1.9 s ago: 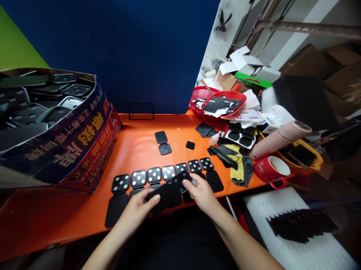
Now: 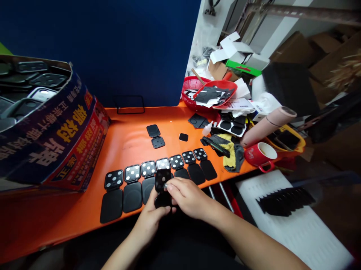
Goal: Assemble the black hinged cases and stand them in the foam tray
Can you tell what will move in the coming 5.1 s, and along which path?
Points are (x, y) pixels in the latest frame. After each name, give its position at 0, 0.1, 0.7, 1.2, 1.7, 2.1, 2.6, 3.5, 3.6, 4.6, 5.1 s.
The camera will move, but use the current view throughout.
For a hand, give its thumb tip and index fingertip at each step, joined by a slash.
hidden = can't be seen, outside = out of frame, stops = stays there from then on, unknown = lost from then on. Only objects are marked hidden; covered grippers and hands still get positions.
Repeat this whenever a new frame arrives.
black hinged case: (163, 188) (165, 188) (167, 189) (159, 190) (168, 208) (159, 196) (167, 202) (157, 201) (163, 209) (157, 202) (189, 190)
thin metal tool: (168, 185) (168, 186) (171, 193) (170, 188) (183, 206) (177, 202) (174, 205) (177, 219) (179, 221) (193, 211) hidden
left hand: (169, 206)/(165, 181) (169, 205)/(165, 179) (171, 201)/(167, 179) (161, 192)/(165, 185) (162, 218)/(173, 198) (163, 198)/(166, 189) (162, 214)/(167, 194) (162, 202)/(164, 199) (164, 212)/(168, 203) (159, 200)/(160, 199) (186, 183)/(189, 179)
right hand: (167, 187)/(166, 195) (168, 187)/(167, 196) (164, 193)/(169, 199) (170, 185)/(168, 195) (174, 194)/(176, 204) (172, 186)/(169, 200) (167, 204)/(170, 213) (167, 201)/(165, 215) (169, 206)/(169, 213) (188, 194)/(188, 202) (201, 191)/(196, 188)

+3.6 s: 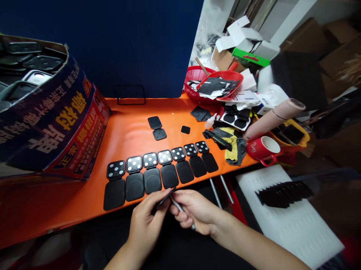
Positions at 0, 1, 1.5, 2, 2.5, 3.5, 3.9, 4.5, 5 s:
black hinged case: (165, 199) (159, 193) (191, 181) (219, 154) (206, 155) (212, 148) (215, 154) stops
thin metal tool: (181, 210) (193, 201) hidden hidden hidden hidden hidden hidden hidden
small white glue bottle: (210, 122) (210, 122) (210, 122) (210, 122) (210, 122) (210, 122) (211, 121) (227, 137) (225, 138)
black hinged case: (182, 165) (182, 165) (182, 165) (182, 165) (175, 160) (180, 160) stops
black hinged case: (195, 160) (195, 160) (195, 160) (191, 155) (188, 154) (192, 151) stops
black hinged case: (207, 157) (207, 157) (207, 157) (206, 156) (198, 151) (204, 157) stops
left hand: (166, 201)/(170, 193) (161, 191)/(162, 190) (188, 174)/(191, 171) (211, 177)/(211, 160) (208, 179)/(206, 162) (207, 179)/(209, 162) (206, 179)/(208, 162) (215, 180)/(216, 165) (202, 178)/(203, 161)
right hand: (171, 196)/(171, 203) (189, 185)/(189, 194) (203, 182)/(197, 180) (224, 151)/(221, 150) (211, 151)/(208, 151) (212, 154)/(210, 148) (220, 115)/(209, 116) (222, 132)/(220, 135) (225, 133)/(223, 136)

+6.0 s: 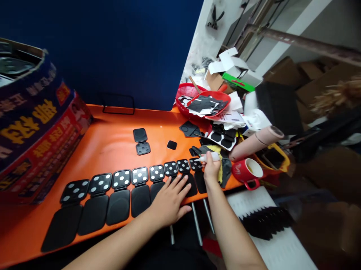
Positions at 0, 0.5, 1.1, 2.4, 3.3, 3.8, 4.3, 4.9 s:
small white glue bottle: (210, 157) (211, 158) (211, 158) (214, 159) (213, 159) (199, 159) (199, 157) (198, 155)
right hand: (210, 152)/(207, 154) (209, 152)/(207, 154) (209, 152)/(207, 154) (212, 154)/(210, 156) (211, 154)/(206, 157) (196, 155)/(193, 157) (195, 152)/(193, 156) (194, 150)/(193, 152)

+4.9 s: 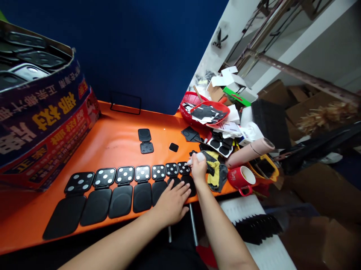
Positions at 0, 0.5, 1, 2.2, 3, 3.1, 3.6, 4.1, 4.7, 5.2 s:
small white glue bottle: (197, 158) (185, 161) (183, 159) (169, 159) (152, 164) (151, 164) (148, 159) (134, 162) (127, 159) (109, 163)
left hand: (190, 209)/(193, 191) (174, 208)/(180, 196) (174, 205)/(180, 196) (174, 210)/(181, 196) (146, 207)/(154, 198) (146, 206)/(154, 198) (145, 206)/(153, 198) (145, 207)/(152, 201) (144, 209)/(151, 203) (122, 206)/(129, 207)
right hand: (195, 153)/(193, 155) (182, 157)/(179, 162) (180, 154)/(179, 158) (166, 155)/(165, 159) (148, 161)/(151, 166) (148, 161)/(151, 165) (146, 156)/(148, 161) (131, 160)/(134, 164) (126, 157)/(129, 160) (108, 161)/(112, 166)

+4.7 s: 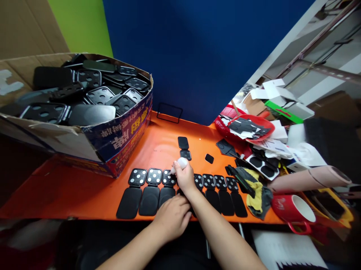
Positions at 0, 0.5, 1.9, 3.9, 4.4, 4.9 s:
small white glue bottle: (180, 164) (170, 166) (151, 164) (225, 154) stops
black square pad: (209, 158) (209, 158) (209, 158) (208, 159) (204, 173) (211, 182)
left hand: (189, 214)/(194, 211) (173, 206)/(178, 208) (157, 209)/(154, 215) unknown
right hand: (176, 162)/(176, 164) (164, 163)/(164, 167) (142, 163)/(145, 167) (207, 163)/(215, 159) (209, 171)/(207, 177) (217, 176)/(212, 184)

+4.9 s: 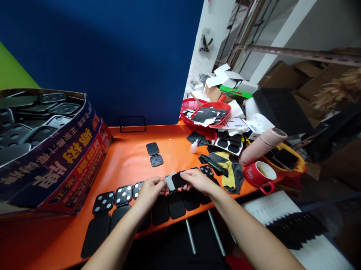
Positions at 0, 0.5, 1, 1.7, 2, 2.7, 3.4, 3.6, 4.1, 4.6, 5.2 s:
black square pad: (179, 180) (215, 169) (209, 170) (208, 170) (207, 170) (206, 170) (208, 169) (208, 169) hidden hidden hidden
black square pad: (170, 183) (203, 201) (219, 195) (218, 194) (218, 194) (218, 194) (215, 194) (204, 190) (201, 174) (196, 173) (195, 173)
left hand: (168, 181)/(168, 183) (201, 194)/(200, 199) (216, 191)/(217, 186) (216, 191)/(217, 186) (216, 191)/(217, 186) (216, 190)/(218, 185) (209, 197)/(216, 198) (198, 198)/(207, 200) (206, 202)/(210, 192) stops
right hand: (180, 173)/(180, 182) (216, 167)/(221, 172) (211, 168)/(215, 173) (210, 167)/(213, 171) (209, 168)/(213, 172) (210, 171)/(207, 172) (219, 177)/(219, 193) (212, 194)/(213, 204) (204, 169)/(209, 174) (197, 170)/(203, 174) (195, 170)/(201, 174)

